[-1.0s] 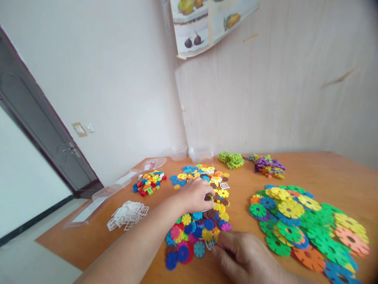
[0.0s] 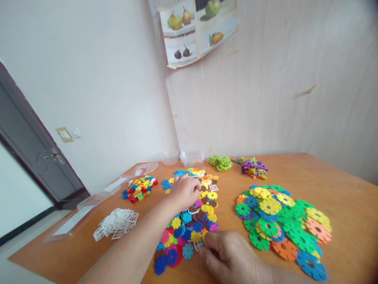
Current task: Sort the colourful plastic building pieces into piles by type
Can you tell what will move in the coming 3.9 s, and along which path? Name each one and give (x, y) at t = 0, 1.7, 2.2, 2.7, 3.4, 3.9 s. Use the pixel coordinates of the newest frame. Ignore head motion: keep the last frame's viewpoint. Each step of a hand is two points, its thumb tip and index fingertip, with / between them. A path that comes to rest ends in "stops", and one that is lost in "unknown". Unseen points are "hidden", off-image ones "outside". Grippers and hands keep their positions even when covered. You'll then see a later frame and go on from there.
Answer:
left hand: (196, 191)/(199, 192) (215, 155)/(211, 154) (215, 155)/(213, 155) (205, 160)/(203, 161) (182, 187)/(181, 185) (180, 202)/(183, 195)

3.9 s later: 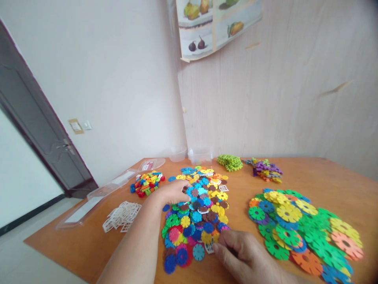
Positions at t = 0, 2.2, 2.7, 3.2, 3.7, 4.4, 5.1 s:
large blue snowflake disc: hidden (180, 189) (180, 187) (182, 183) (211, 198) (231, 215) (259, 210)
left hand: (189, 200)/(191, 193) (178, 182)/(181, 183) (181, 186)/(180, 186) (182, 181)/(179, 181) (211, 195)/(209, 189) (213, 195)/(212, 190) (173, 197)/(174, 193)

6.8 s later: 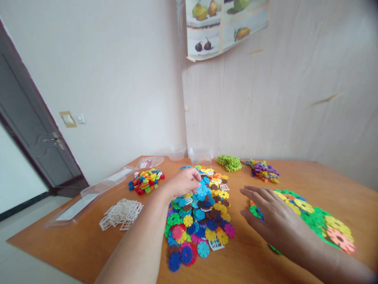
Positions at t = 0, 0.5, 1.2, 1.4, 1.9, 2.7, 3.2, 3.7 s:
large blue snowflake disc: (201, 188) (239, 210) (266, 199) (267, 202) (268, 205) (261, 205) stops
left hand: (199, 186)/(200, 182) (237, 210)/(233, 201) (194, 171)/(193, 172) (183, 167)/(183, 170) (176, 171)/(177, 175) (179, 170)/(180, 175) (180, 163)/(180, 170) (196, 163)/(194, 167)
right hand: (246, 210)/(241, 191) (238, 218)/(233, 201) (261, 200)/(261, 195) (264, 202)/(263, 199) (264, 202)/(267, 204) (230, 235)/(237, 244) (230, 232)/(236, 243) unknown

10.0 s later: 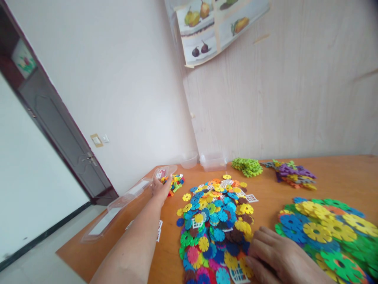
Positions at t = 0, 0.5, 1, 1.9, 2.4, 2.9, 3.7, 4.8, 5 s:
large blue snowflake disc: hidden hidden hidden hidden (198, 193) (259, 223) (299, 214) (312, 212) hidden
large blue snowflake disc: hidden hidden hidden hidden hidden hidden hidden (203, 189) (213, 192)
left hand: (173, 180)/(158, 176) (158, 182)/(157, 185) (180, 191)/(181, 191) (202, 199)/(204, 195) (196, 193)/(199, 194) (265, 221)/(251, 199) (189, 186)/(190, 185) (202, 185)/(204, 187) (211, 190)/(212, 185)
right hand: (249, 258)/(258, 274) (248, 259)/(257, 274) (248, 258)/(257, 273) (252, 260)/(260, 273) (254, 270)/(261, 279) (260, 243)/(251, 209) (286, 215)/(294, 210) (304, 214)/(310, 209) (303, 215)/(312, 210)

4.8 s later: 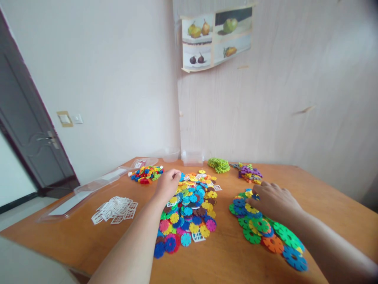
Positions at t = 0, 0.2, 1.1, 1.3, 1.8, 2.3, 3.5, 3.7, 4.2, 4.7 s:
large blue snowflake disc: (181, 177) (188, 179) (220, 211) (229, 204) (254, 193) (256, 196) hidden hidden hidden hidden
left hand: (180, 174)/(182, 176) (187, 177)/(188, 174) (223, 211)/(221, 194) (211, 193)/(210, 184) (175, 171)/(175, 172) (176, 179)/(177, 177) (188, 187)/(192, 182) (189, 187)/(193, 186) stops
right hand: (249, 197)/(254, 195) (248, 198)/(254, 196) (220, 218)/(212, 205) (228, 207)/(223, 198) (249, 197)/(253, 193) (251, 198)/(257, 198) (248, 198)/(252, 195) (249, 194)/(252, 195) (247, 192)/(251, 192) (243, 194)/(246, 192)

